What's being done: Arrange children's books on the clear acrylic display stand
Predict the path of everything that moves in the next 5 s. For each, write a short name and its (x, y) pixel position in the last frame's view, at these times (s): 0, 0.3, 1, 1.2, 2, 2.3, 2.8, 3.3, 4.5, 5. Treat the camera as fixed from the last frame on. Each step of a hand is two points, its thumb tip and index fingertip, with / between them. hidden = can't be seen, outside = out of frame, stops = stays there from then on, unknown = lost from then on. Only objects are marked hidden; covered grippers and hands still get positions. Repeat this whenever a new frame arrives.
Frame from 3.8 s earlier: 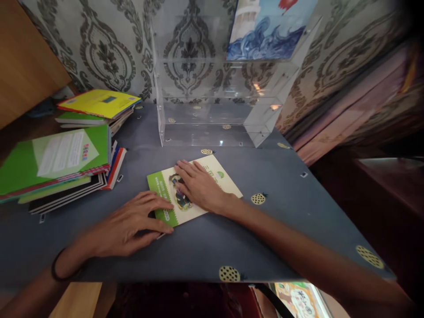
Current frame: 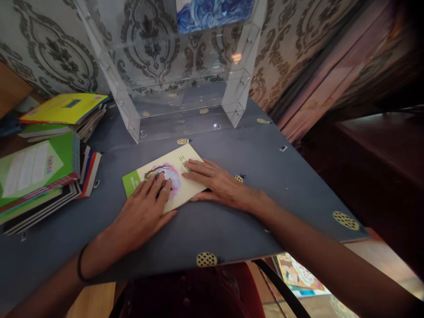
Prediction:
cream and green illustrated book: (166, 181) (167, 181) (165, 191) (154, 157) (164, 196) (165, 195) (166, 195) (166, 194) (165, 193) (160, 184)
left hand: (174, 209)/(173, 183) (175, 210)/(173, 186) (163, 175)/(151, 171) (144, 158)/(130, 163) (160, 191)/(160, 179) (158, 188)/(161, 175) (156, 189)/(159, 175) (149, 191)/(149, 176) (178, 220)/(181, 194) (150, 207)/(172, 192)
right hand: (191, 199)/(180, 175) (192, 189)/(183, 173) (198, 171)/(192, 153) (232, 139)/(213, 133) (172, 192)/(165, 178) (162, 198)/(157, 173) (165, 196)/(159, 172) (175, 188)/(171, 169) (181, 183)/(175, 170) (203, 150)/(184, 165)

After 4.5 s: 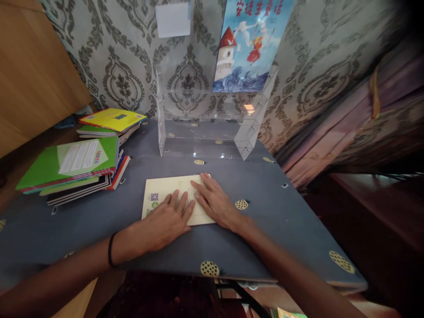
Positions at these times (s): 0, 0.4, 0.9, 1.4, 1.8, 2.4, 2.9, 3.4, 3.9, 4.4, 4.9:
cream and green illustrated book: (180, 201) (181, 190) (178, 166) (186, 158) (182, 156) (182, 158) (182, 162) (186, 161) (197, 153) outside outside
left hand: (188, 226)/(194, 204) (169, 207)/(189, 199) (166, 159)/(170, 162) (164, 148)/(165, 151) (162, 155)/(163, 156) (162, 157)/(163, 158) (161, 158)/(158, 165) (162, 144)/(159, 160) (183, 111)/(173, 134) outside outside
right hand: (196, 194)/(191, 183) (222, 170)/(201, 180) (203, 170)/(203, 156) (204, 162)/(199, 160) (201, 169)/(194, 166) (203, 171)/(194, 167) (208, 167)/(196, 170) (210, 159)/(199, 161) (223, 126)/(218, 139) outside outside

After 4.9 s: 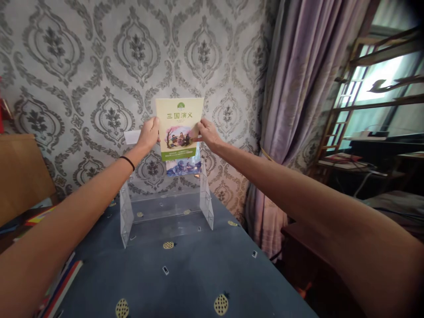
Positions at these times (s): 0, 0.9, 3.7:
cream and green illustrated book: (180, 132) (184, 150) (182, 150)
left hand: (160, 113)/(162, 126) (168, 141)/(168, 146) (167, 154)/(166, 155)
right hand: (194, 121)/(194, 125) (197, 145)/(197, 145) (198, 157)/(198, 149)

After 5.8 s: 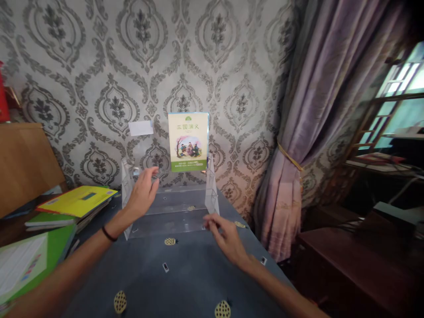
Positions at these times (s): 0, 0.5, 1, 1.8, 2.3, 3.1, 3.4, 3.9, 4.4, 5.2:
left hand: (158, 179)/(160, 169) (139, 245)/(146, 239) (126, 237)/(133, 233) (44, 215)/(49, 214) (34, 239)/(39, 232) (52, 238)/(61, 228) (89, 217)/(88, 207) (54, 215)/(61, 209) (78, 219)/(80, 210) (86, 210)/(85, 211)
right hand: (210, 219)/(203, 221) (172, 270)/(163, 276) (121, 285)/(110, 299) (122, 283)/(115, 296) (122, 283)/(115, 295) (122, 282)/(113, 295) (125, 283)/(114, 294) stops

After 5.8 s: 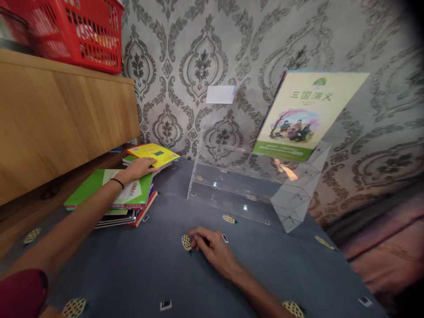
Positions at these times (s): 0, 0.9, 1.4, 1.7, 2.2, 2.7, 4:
green book with white text panel: (111, 187) (111, 187) (111, 187) (111, 187) (111, 187) (111, 187) (149, 248)
left hand: (158, 168)/(157, 164) (157, 169)/(156, 165) (158, 168)/(156, 166) (156, 169)/(156, 165) (135, 198)/(139, 184) (135, 203)/(138, 187) (181, 276)/(172, 276)
right hand: (194, 235)/(186, 240) (194, 235)/(187, 240) (193, 235)/(186, 240) (194, 235)/(186, 239) (193, 235)/(186, 239) (193, 235)/(185, 239) (193, 249)/(179, 242)

